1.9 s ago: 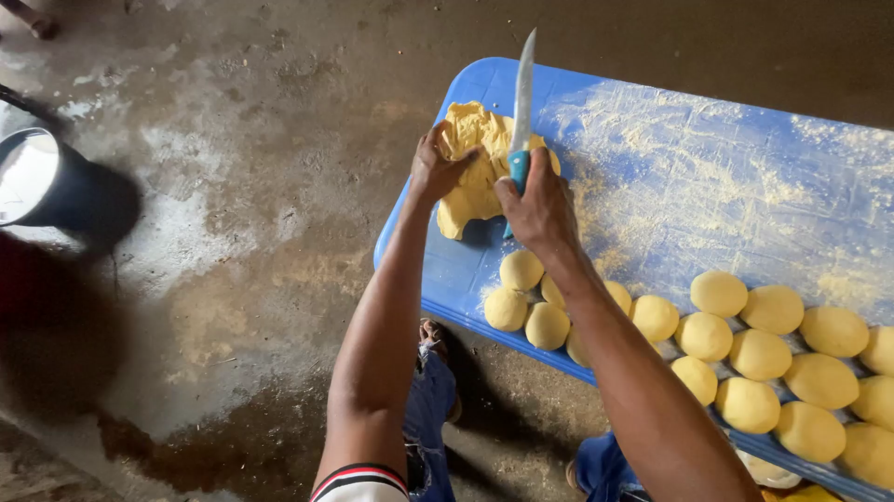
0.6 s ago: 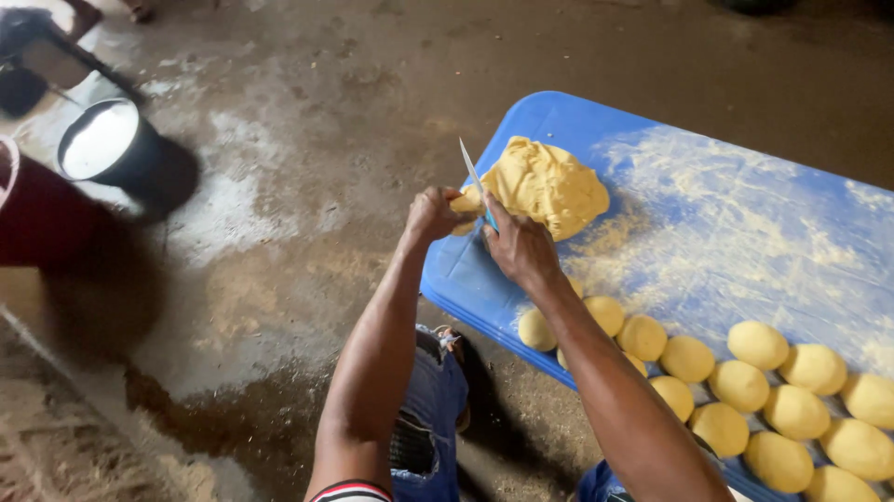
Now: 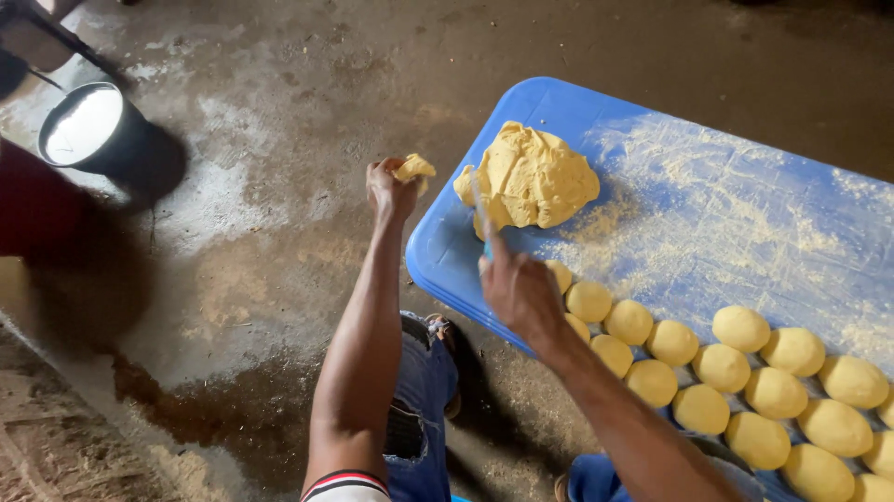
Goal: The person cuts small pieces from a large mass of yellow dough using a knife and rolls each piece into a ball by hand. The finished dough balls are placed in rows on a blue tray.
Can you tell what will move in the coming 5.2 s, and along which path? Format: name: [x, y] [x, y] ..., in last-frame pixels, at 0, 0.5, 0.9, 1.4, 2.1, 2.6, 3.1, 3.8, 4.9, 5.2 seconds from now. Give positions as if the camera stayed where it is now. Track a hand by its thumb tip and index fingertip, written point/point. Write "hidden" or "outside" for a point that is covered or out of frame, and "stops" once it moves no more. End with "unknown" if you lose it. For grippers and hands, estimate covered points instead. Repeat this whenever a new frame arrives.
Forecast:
knife with teal handle: [483, 223] [602, 156] [586, 171] [535, 229] [486, 237] [574, 180] [521, 184] [536, 162] stops
large mass of yellow dough: [534, 179] [545, 168] [537, 178] [556, 184] [551, 183] [537, 181] [561, 176] [531, 170] stops
small yellow dough ball: [413, 170] [446, 160] [474, 152] [512, 140] [496, 108] [507, 168] [495, 158] [584, 173] [609, 158] [610, 153]
left hand: [419, 175]/[404, 162] [554, 188]/[551, 143] [546, 174]/[542, 152] [516, 148]/[510, 130] [495, 104]/[494, 96] [511, 179]/[497, 153] [493, 161]/[495, 140] [570, 180]/[569, 119] [617, 157]/[625, 136] [605, 158]/[629, 123]
right hand: [487, 261]/[499, 222] [588, 187]/[611, 158] [584, 206]/[599, 177] [519, 261]/[541, 226] [478, 254]/[496, 227] [560, 199]/[586, 183] [516, 226]/[529, 202] [569, 195]/[587, 177] [614, 171]/[628, 149] [615, 177]/[629, 156]

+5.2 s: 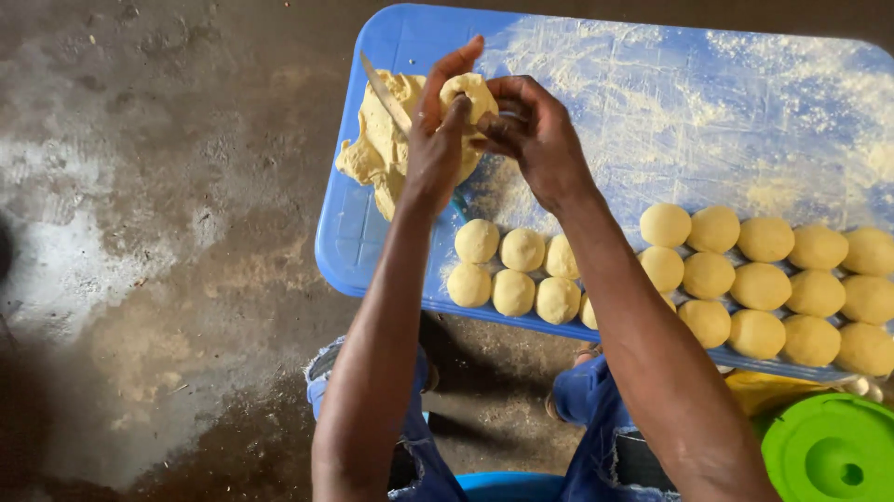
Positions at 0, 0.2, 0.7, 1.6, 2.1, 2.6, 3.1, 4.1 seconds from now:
small yellow dough ball: [468, 100] [507, 106] [474, 106] [459, 105] [470, 104] [435, 88] [442, 102] [481, 103]
left hand: [466, 107]/[476, 57] [508, 121]/[513, 80] [469, 120]/[474, 80] [463, 106]/[463, 74] [477, 108]/[478, 73] [446, 81]/[430, 59] [451, 93]/[438, 73] [483, 111]/[474, 88]
right hand: [482, 127]/[489, 97] [493, 103]/[518, 89] [475, 126]/[495, 103] [469, 127]/[486, 107] [473, 131]/[491, 92] [472, 151]/[478, 127] [550, 68]/[539, 44] [487, 105]/[498, 87]

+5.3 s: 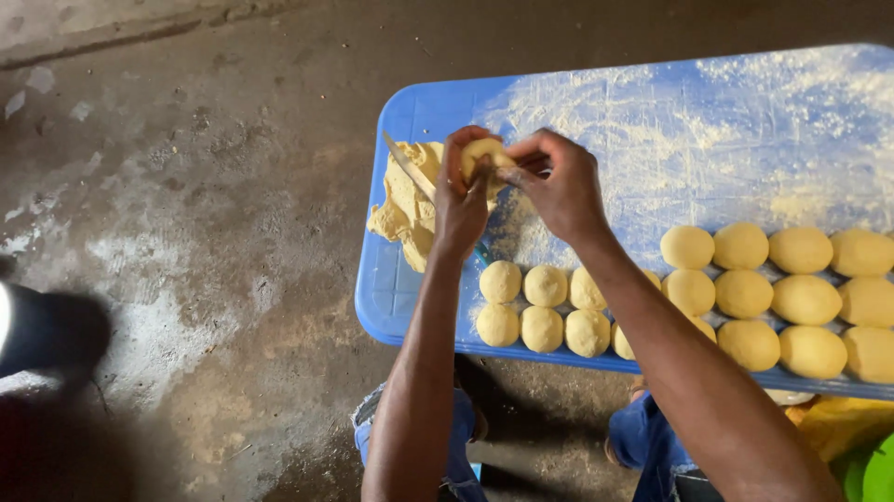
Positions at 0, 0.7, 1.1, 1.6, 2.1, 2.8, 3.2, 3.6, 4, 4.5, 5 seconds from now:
knife with teal handle: [427, 188] [427, 188] [427, 188] [427, 188] [427, 188] [427, 188] [427, 188] [429, 191] [503, 144] [457, 165] [453, 200]
small yellow dough ball: [485, 158] [491, 156] [454, 175] [495, 168] [609, 235] [626, 246] [624, 250] stops
small yellow dough ball: hidden hidden hidden hidden hidden hidden hidden hidden hidden [436, 167] [409, 169]
left hand: [489, 154]/[488, 131] [489, 153]/[491, 130] [417, 141]/[448, 138] [491, 170]/[477, 147] [599, 238]/[585, 218] [620, 251]/[603, 230] [556, 237]/[544, 223] [391, 180]/[381, 168] [484, 197]/[478, 147] [433, 177]/[425, 158] [417, 217]/[404, 163]
right hand: [500, 169]/[510, 150] [499, 168]/[511, 141] [470, 199]/[484, 164] [495, 170]/[506, 137] [454, 225]/[454, 207] [455, 204]/[456, 196] [533, 153]/[539, 148] [439, 219]/[462, 202] [495, 176]/[520, 145] [465, 202]/[471, 167] [451, 235]/[465, 184]

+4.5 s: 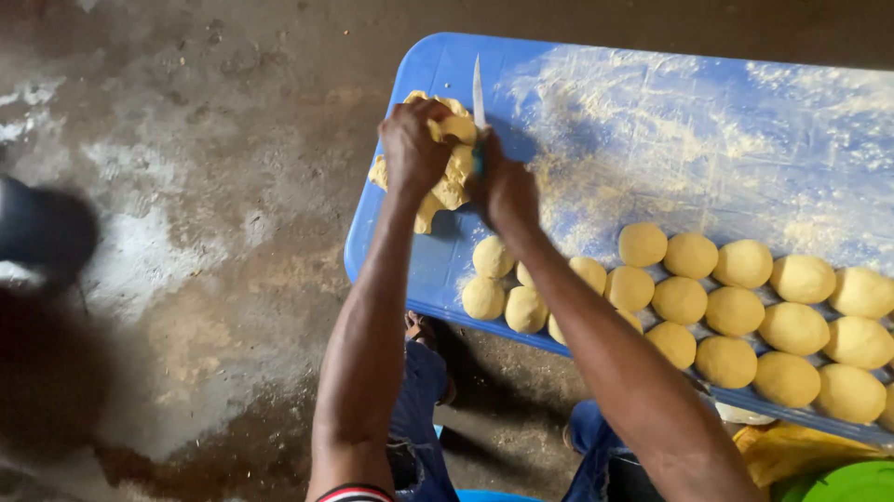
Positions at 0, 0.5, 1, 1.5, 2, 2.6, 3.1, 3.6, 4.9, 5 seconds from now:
knife with teal handle: [479, 128] [474, 158] [430, 156] [464, 146] [425, 189] [451, 138] stops
large mass of yellow dough: [440, 165] [432, 156] [440, 151] [433, 156] [442, 156] [413, 156] stops
small yellow dough ball: [455, 130] [428, 127] [401, 125] [397, 133] [394, 140] [456, 163] [478, 126] [574, 152] [537, 137] [503, 138]
left hand: [451, 140]/[445, 119] [428, 179]/[423, 121] [412, 133]/[405, 119] [426, 157]/[404, 123] [387, 140]/[385, 127] [461, 159]/[451, 127] [485, 130]/[480, 98] [581, 172]/[579, 124] [536, 140]/[528, 110] [518, 138]/[516, 103]
right hand: [480, 170]/[491, 135] [463, 200]/[484, 149] [437, 211]/[453, 159] [458, 184]/[478, 131] [427, 240]/[443, 187] [441, 195]/[446, 144] [495, 145]/[499, 121] [569, 146]/[572, 137] [541, 145]/[550, 124] [528, 155]/[537, 132]

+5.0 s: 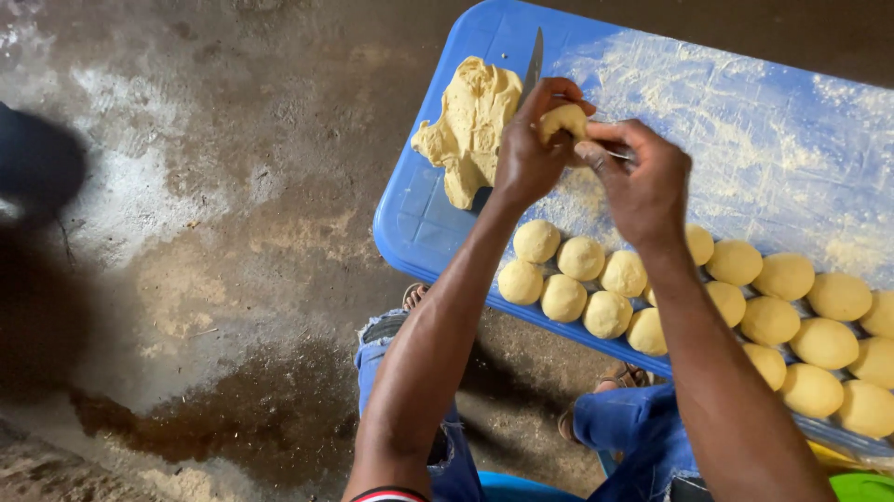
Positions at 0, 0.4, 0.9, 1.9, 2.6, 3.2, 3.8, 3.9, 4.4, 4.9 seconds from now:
small yellow dough ball: [564, 123] [590, 122] [593, 125] [509, 74] [586, 116] [567, 104] [552, 111] [546, 100] [513, 94] [567, 122]
left hand: [579, 125]/[586, 86] [596, 129]/[601, 97] [608, 130]/[602, 104] [524, 71]/[508, 54] [589, 126]/[594, 90] [577, 109]/[572, 74] [567, 117]/[565, 92] [544, 104]/[541, 82] [517, 88]/[515, 69] [575, 127]/[593, 90]
right hand: [589, 145]/[604, 121] [604, 141]/[613, 118] [611, 140]/[623, 118] [569, 136]/[563, 124] [583, 122]/[601, 108] [577, 116]/[596, 91] [579, 117]/[588, 115] [550, 136]/[559, 138] [559, 128]/[573, 119] [570, 140]/[582, 131]

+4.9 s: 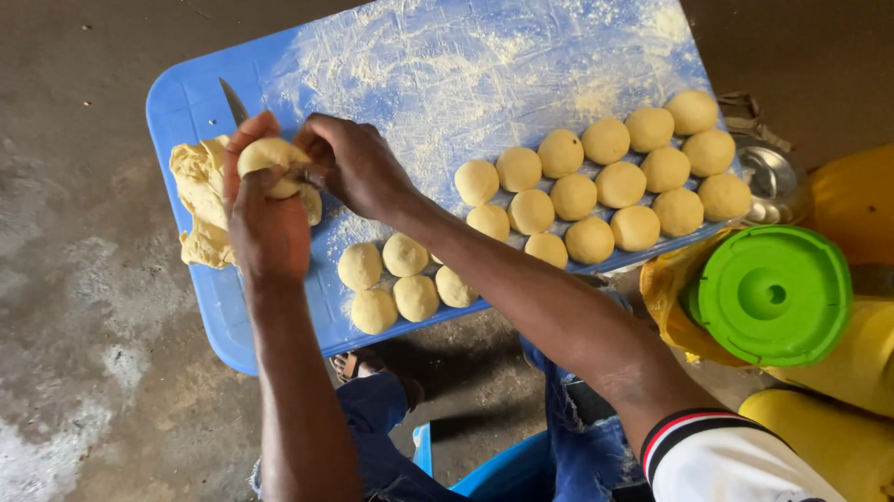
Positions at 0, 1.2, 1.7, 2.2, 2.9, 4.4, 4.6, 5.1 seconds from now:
knife with teal handle: [237, 109] [237, 109] [237, 109] [237, 109] [237, 109] [271, 216] [272, 258] [232, 210]
large mass of yellow dough: [212, 198] [212, 198] [212, 198] [212, 198] [212, 198] [244, 197] [228, 193] [236, 187]
small yellow dough ball: [272, 165] [264, 128] [275, 143] [404, 190] [423, 191] [421, 200] stops
left hand: [275, 168]/[260, 128] [241, 142]/[230, 108] [286, 149]/[266, 115] [406, 183]/[390, 169] [432, 200]/[414, 176] [191, 186]/[174, 165] [164, 229]/[123, 194] [211, 221]/[189, 213]
right hand: [296, 172]/[301, 156] [277, 152]/[282, 118] [293, 159]/[286, 112] [345, 70]/[346, 67] [338, 76]/[338, 76] [276, 291]/[271, 222] [280, 326]/[275, 260] [251, 274]/[223, 212]

